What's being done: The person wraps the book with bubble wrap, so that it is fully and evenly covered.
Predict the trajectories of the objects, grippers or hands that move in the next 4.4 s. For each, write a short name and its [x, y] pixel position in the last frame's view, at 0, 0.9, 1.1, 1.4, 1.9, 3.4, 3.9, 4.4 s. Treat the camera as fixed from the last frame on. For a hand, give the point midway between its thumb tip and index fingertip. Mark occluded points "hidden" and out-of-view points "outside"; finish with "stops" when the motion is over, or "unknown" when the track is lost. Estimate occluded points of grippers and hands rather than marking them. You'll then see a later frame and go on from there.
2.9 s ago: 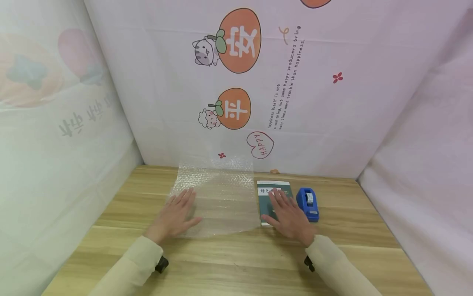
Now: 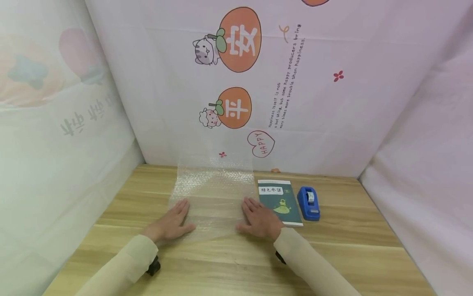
left hand: [196, 214] [205, 214] [206, 215] [207, 215] [202, 212] [200, 215] [200, 212] [200, 209]

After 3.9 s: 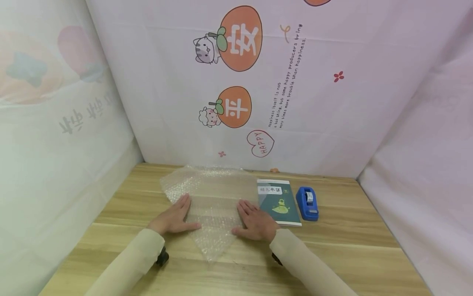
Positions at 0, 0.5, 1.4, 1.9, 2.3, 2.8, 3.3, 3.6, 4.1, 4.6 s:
left hand: [199, 211] [199, 208] [200, 202] [216, 201] [238, 201] [257, 202] [265, 207] [266, 209] stops
right hand: [240, 217] [239, 214] [241, 207] [260, 202] [281, 202] [298, 205] [299, 204] [297, 204] [296, 207] [297, 209]

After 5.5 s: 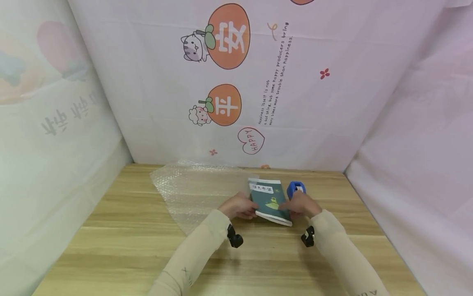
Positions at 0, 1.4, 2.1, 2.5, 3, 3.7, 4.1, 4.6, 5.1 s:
teal paperback book: [269, 201] [271, 196] [279, 191] [278, 182] [262, 173] [228, 175] [215, 177] [209, 182] [207, 186]
left hand: [263, 209] [261, 206] [269, 203] [267, 197] [251, 190] [215, 190] [202, 191] [196, 196] [194, 199]
right hand: [290, 210] [291, 206] [299, 201] [297, 194] [282, 185] [248, 186] [234, 188] [227, 193] [225, 197]

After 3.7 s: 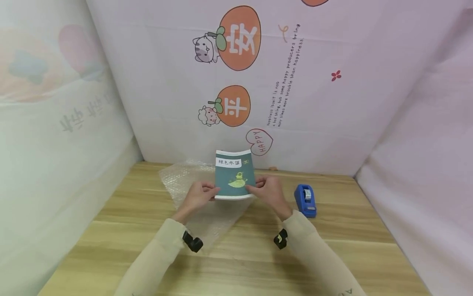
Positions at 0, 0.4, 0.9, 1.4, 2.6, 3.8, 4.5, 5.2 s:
teal paperback book: [235, 175] [222, 177] [216, 182] [215, 186] [213, 190] [212, 191] [212, 191] [220, 194]
left hand: [222, 190] [210, 191] [203, 195] [202, 199] [197, 202] [198, 204] [200, 209] [208, 211]
right hand: [255, 187] [241, 189] [234, 193] [232, 198] [230, 202] [237, 200] [238, 209] [247, 212]

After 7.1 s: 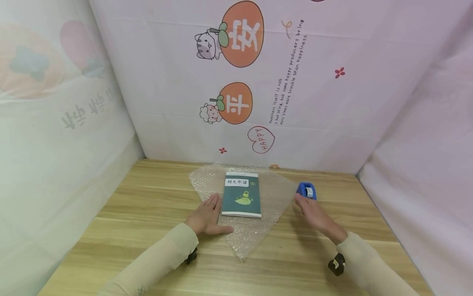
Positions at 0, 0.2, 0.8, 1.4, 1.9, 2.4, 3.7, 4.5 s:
right hand: [300, 195] [305, 195] [303, 199] [294, 194] [285, 188] [281, 182] [259, 187] [252, 201]

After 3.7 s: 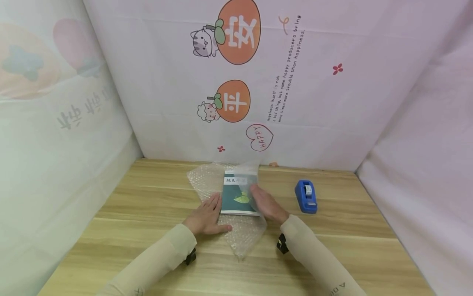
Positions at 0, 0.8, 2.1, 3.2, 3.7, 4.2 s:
right hand: [258, 186] [250, 199] unknown

